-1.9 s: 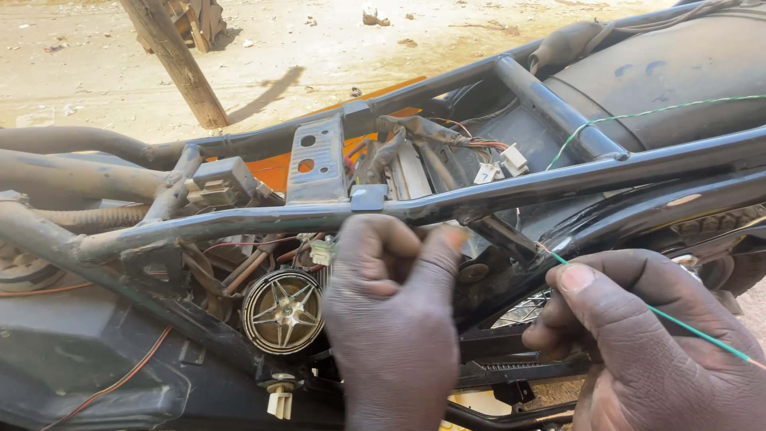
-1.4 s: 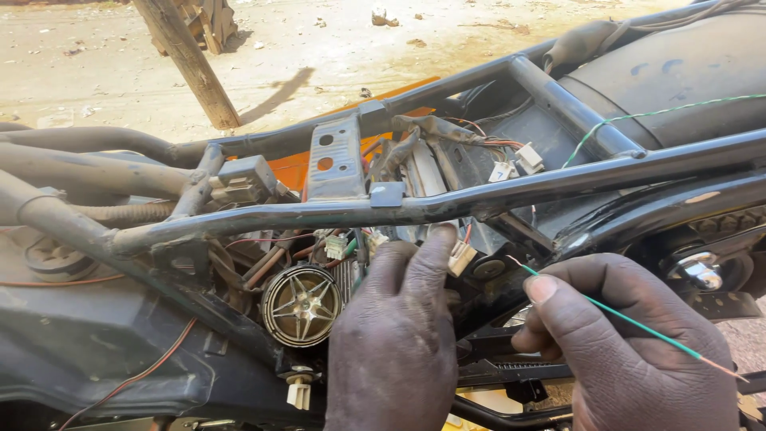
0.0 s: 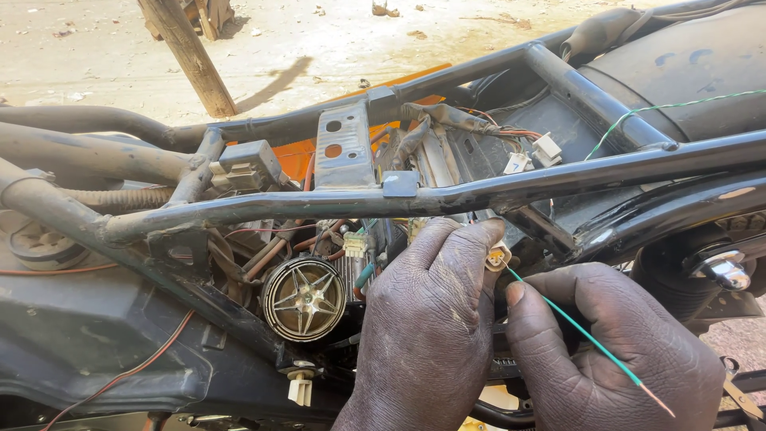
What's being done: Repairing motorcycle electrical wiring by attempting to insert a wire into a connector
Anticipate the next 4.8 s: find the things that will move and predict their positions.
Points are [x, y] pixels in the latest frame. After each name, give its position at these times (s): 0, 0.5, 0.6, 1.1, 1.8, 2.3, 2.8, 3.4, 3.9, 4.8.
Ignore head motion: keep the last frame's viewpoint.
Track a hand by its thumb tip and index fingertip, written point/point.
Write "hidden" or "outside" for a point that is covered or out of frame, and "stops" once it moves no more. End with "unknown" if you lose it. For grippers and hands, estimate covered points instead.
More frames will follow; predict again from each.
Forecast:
short green wire with stripped ends: [589, 336] [593, 334] [595, 337] [592, 344] [585, 342] [579, 360] [579, 352] [586, 347] [584, 335] [586, 342]
left hand: [496, 262]/[501, 225] [490, 275]/[502, 223] [492, 274]/[500, 224] [496, 273]/[497, 229] [498, 269]/[498, 226] [490, 277]/[502, 226] stops
right hand: [525, 286]/[524, 292] [528, 278]/[524, 288] [528, 279]/[523, 298] [527, 269]/[535, 324] [519, 266]/[523, 318] [518, 301]/[521, 330] [520, 291]/[523, 328] [521, 276]/[524, 306] [514, 273]/[524, 279] [521, 271]/[528, 258]

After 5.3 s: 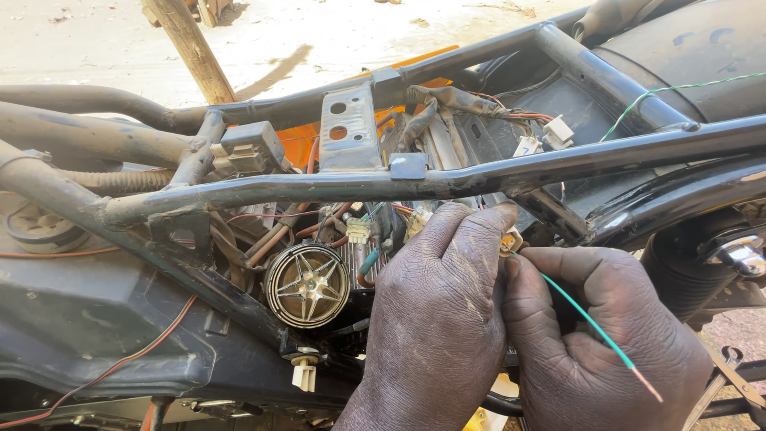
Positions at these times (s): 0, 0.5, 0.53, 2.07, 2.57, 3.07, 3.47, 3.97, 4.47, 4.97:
short green wire with stripped ends: [595, 324] [599, 318] [600, 318] outside outside outside outside outside outside [463, 412]
cream ribbed connector with red wires: [510, 241] [510, 242] [510, 242] [475, 245] stops
small cream connector with green wires: [358, 230] [358, 230] [358, 230] [358, 230] [358, 230] [358, 230] [358, 230] [358, 230] [358, 230] [370, 243]
left hand: [499, 260]/[512, 208] [499, 261]/[512, 207] [498, 261]/[513, 208] [343, 290]/[350, 307] [431, 307]/[437, 298] [344, 310]/[362, 285] [423, 359]/[409, 264] [290, 309]/[300, 267] [325, 310]/[321, 237] [376, 262]/[384, 221]
right hand: [516, 262]/[530, 253] [513, 255]/[522, 256] [513, 253]/[522, 256] [573, 429]/outside unknown

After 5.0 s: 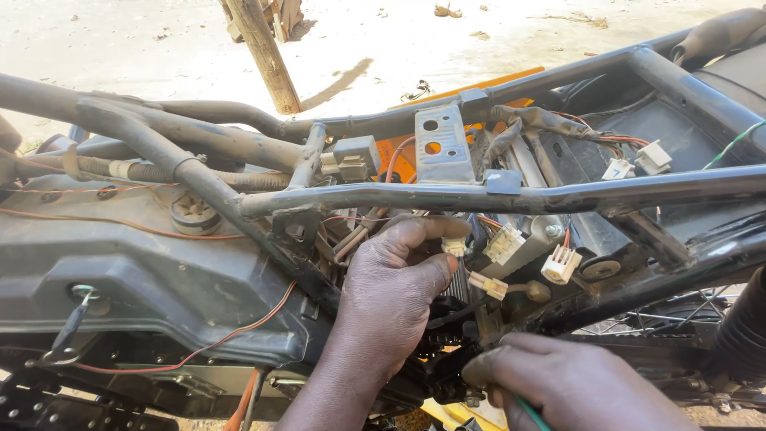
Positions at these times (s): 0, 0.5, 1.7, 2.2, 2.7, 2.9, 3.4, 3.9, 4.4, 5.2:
short green wire with stripped ends: [535, 415] [626, 310] [602, 297] [581, 293] [577, 287] [582, 289] [578, 287] [557, 280] [544, 294] [569, 304]
small cream connector with green wires: [455, 245] [471, 241] [481, 248] [486, 251] [486, 253] [486, 253] [486, 252] [488, 253] [485, 253] [481, 253]
left hand: [459, 263]/[468, 226] [475, 255]/[459, 233] [475, 253]/[484, 232] [483, 260]/[487, 237] [484, 263]/[486, 237] [483, 263]/[486, 237] [483, 263]/[485, 237] [484, 264]/[486, 239] [483, 267]/[484, 240] [478, 261]/[481, 237]
right hand: [501, 390]/[476, 379] [553, 300]/[545, 266] [527, 284]/[538, 265] [519, 276]/[524, 264] [517, 267]/[524, 259] [519, 271]/[525, 261] [514, 269]/[523, 257] [508, 263]/[518, 261] [500, 268]/[501, 270] [522, 264]/[524, 259]

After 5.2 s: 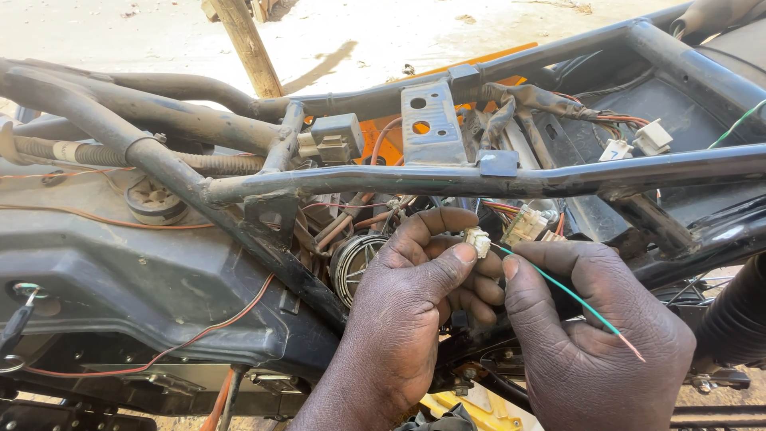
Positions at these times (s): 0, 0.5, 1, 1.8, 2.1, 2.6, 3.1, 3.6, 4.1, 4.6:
short green wire with stripped ends: [573, 296] [570, 288] [563, 305] [558, 298] [554, 297] [558, 293] [557, 286] [558, 286] [554, 289] [552, 289]
right hand: [522, 253]/[525, 248] [515, 252]/[518, 258] [495, 261]/[520, 251] [491, 256]/[515, 264] [507, 260]/[513, 256] [496, 259]/[519, 250] [507, 244]/[524, 293] [509, 250]/[515, 274] [507, 257]/[514, 269] [511, 260]/[514, 261]

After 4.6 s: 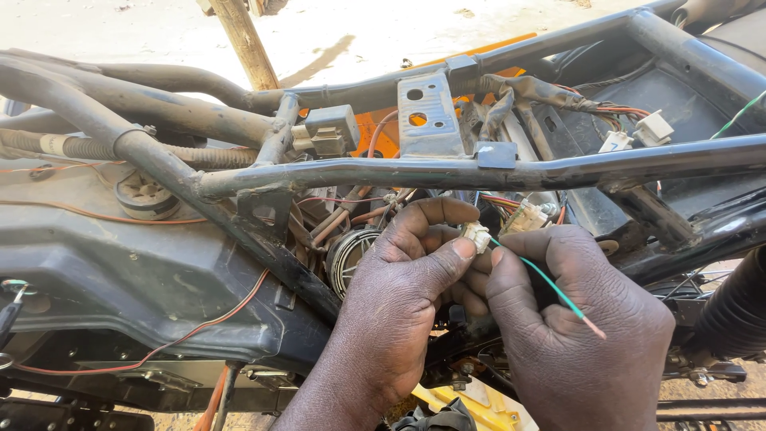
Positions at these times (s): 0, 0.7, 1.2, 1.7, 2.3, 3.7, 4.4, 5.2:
short green wire with stripped ends: [551, 284] [607, 307] [691, 282] [737, 275] [731, 282] outside [743, 279] [655, 424]
small cream connector with green wires: [476, 236] [463, 229] [461, 226] [434, 226] stops
white six-pin connector: hidden hidden hidden hidden hidden [365, 356] [489, 294] [455, 416]
left hand: [473, 248]/[474, 219] [457, 235]/[462, 214] [457, 237]/[449, 223] [396, 219]/[401, 217] [437, 254]/[451, 224] [402, 258]/[409, 249] [480, 320]/[492, 316] outside/[461, 372]
right hand: [508, 255]/[511, 256] [535, 256]/[536, 254] [611, 237]/[608, 241] [648, 233]/[640, 241] [635, 235]/[628, 237] [706, 224]/[684, 228] [642, 250]/[632, 253] [529, 417]/[503, 405]

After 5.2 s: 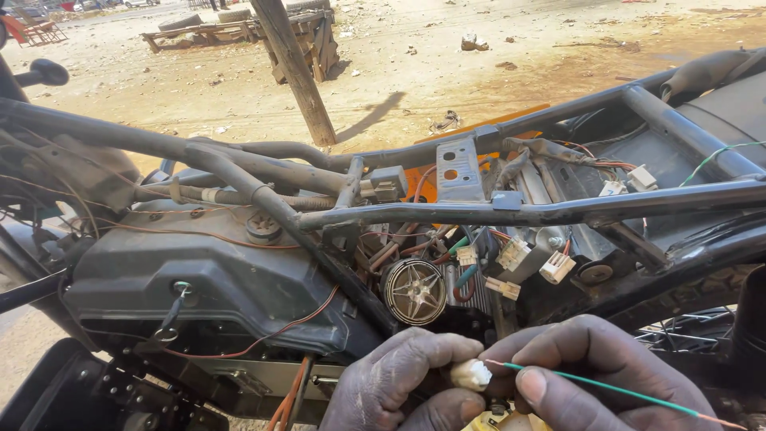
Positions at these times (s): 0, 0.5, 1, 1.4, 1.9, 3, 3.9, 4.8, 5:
short green wire with stripped ends: [616, 389] [542, 428] outside outside outside outside [578, 418] [595, 416] outside
white six-pin connector: [472, 375] [442, 392] [454, 396] [458, 395] [459, 397] [462, 399] [462, 397] [467, 403] [465, 405]
left hand: [474, 399]/[477, 348] [450, 416]/[446, 377] [460, 419]/[456, 381] [465, 418]/[461, 382] [462, 419]/[462, 382] [471, 415]/[465, 383] [469, 412]/[465, 384] [477, 418]/[470, 391] [474, 416]/[471, 391]
right hand: [526, 383]/[510, 379] [488, 408]/[482, 411] [491, 416]/[486, 425] [500, 416]/[491, 429] [501, 417]/[494, 424] [491, 391]/outside [474, 413]/[501, 417] [492, 409]/outside [483, 409]/outside

